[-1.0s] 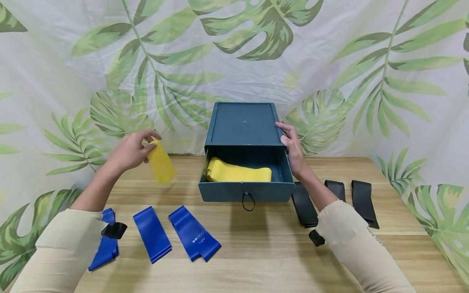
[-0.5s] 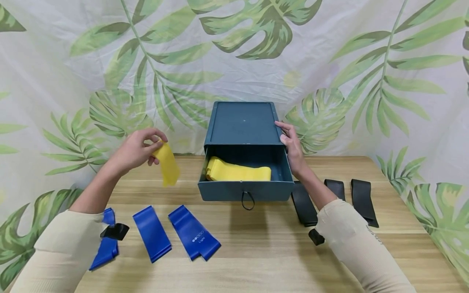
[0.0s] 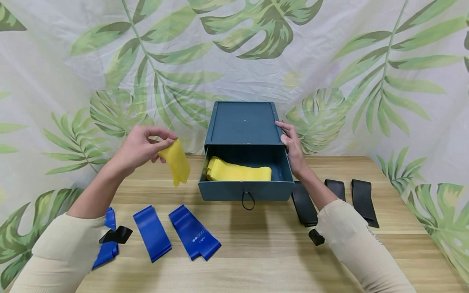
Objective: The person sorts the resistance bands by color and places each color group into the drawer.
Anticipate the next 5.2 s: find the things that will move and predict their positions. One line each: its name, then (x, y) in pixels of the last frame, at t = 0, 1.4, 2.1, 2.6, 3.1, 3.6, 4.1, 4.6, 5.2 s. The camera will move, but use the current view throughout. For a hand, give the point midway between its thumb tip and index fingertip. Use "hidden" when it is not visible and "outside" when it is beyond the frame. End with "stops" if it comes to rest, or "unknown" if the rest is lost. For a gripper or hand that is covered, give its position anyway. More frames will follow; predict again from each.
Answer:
yellow resistance band: (177, 160) (202, 136) (245, 136) (270, 145) (274, 151) (247, 166) (244, 167) (238, 170) (238, 169)
left hand: (163, 140) (177, 109) (226, 111) (256, 121) (259, 130) (221, 151) (214, 156) (214, 158) (212, 159)

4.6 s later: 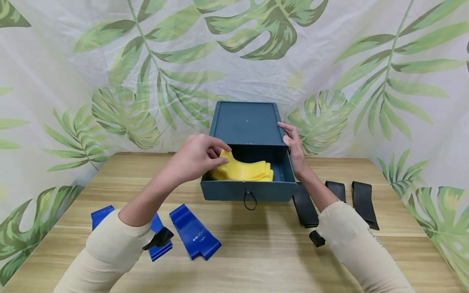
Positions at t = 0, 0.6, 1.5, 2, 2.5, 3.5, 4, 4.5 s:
teal top drawer: (248, 186) (248, 186) (248, 186) (249, 186) (248, 170) (247, 156) stops
left hand: (217, 158) (214, 158) (234, 206) (238, 210) (238, 191) (231, 167) unknown

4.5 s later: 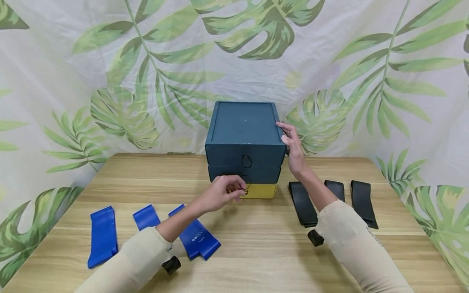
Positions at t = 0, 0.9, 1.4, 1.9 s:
teal middle drawer: (246, 175) (245, 185) (245, 193) (245, 195)
left hand: (232, 192) (231, 206) (232, 216) (230, 218)

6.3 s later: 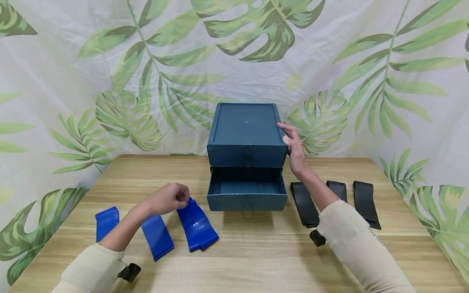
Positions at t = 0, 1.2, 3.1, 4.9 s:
blue resistance band with white print: (196, 225) (194, 208) (203, 165) (277, 171)
left hand: (177, 202) (175, 187) (180, 143) (264, 157)

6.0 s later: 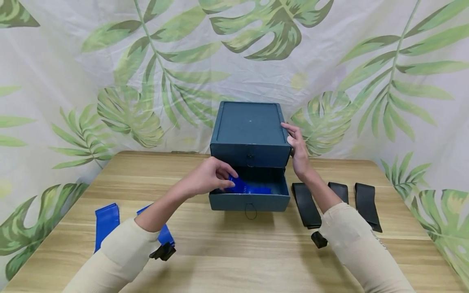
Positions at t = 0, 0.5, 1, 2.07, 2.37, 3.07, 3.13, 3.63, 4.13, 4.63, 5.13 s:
plain blue resistance band: (164, 236) (164, 236) (164, 236) hidden hidden (182, 200) (183, 200) (191, 182) (200, 169) (225, 160) (257, 161)
left hand: (223, 182) (220, 183) (189, 168) unknown

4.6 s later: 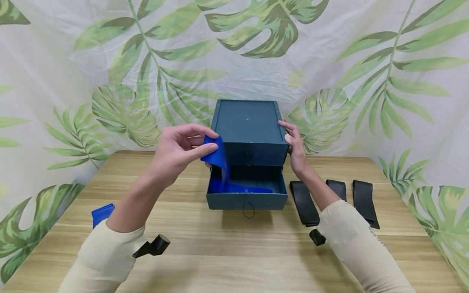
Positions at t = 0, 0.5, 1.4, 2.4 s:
plain blue resistance band: (219, 159) (253, 160) (273, 170) (255, 186)
left hand: (206, 144) (240, 144) (267, 156) (237, 178)

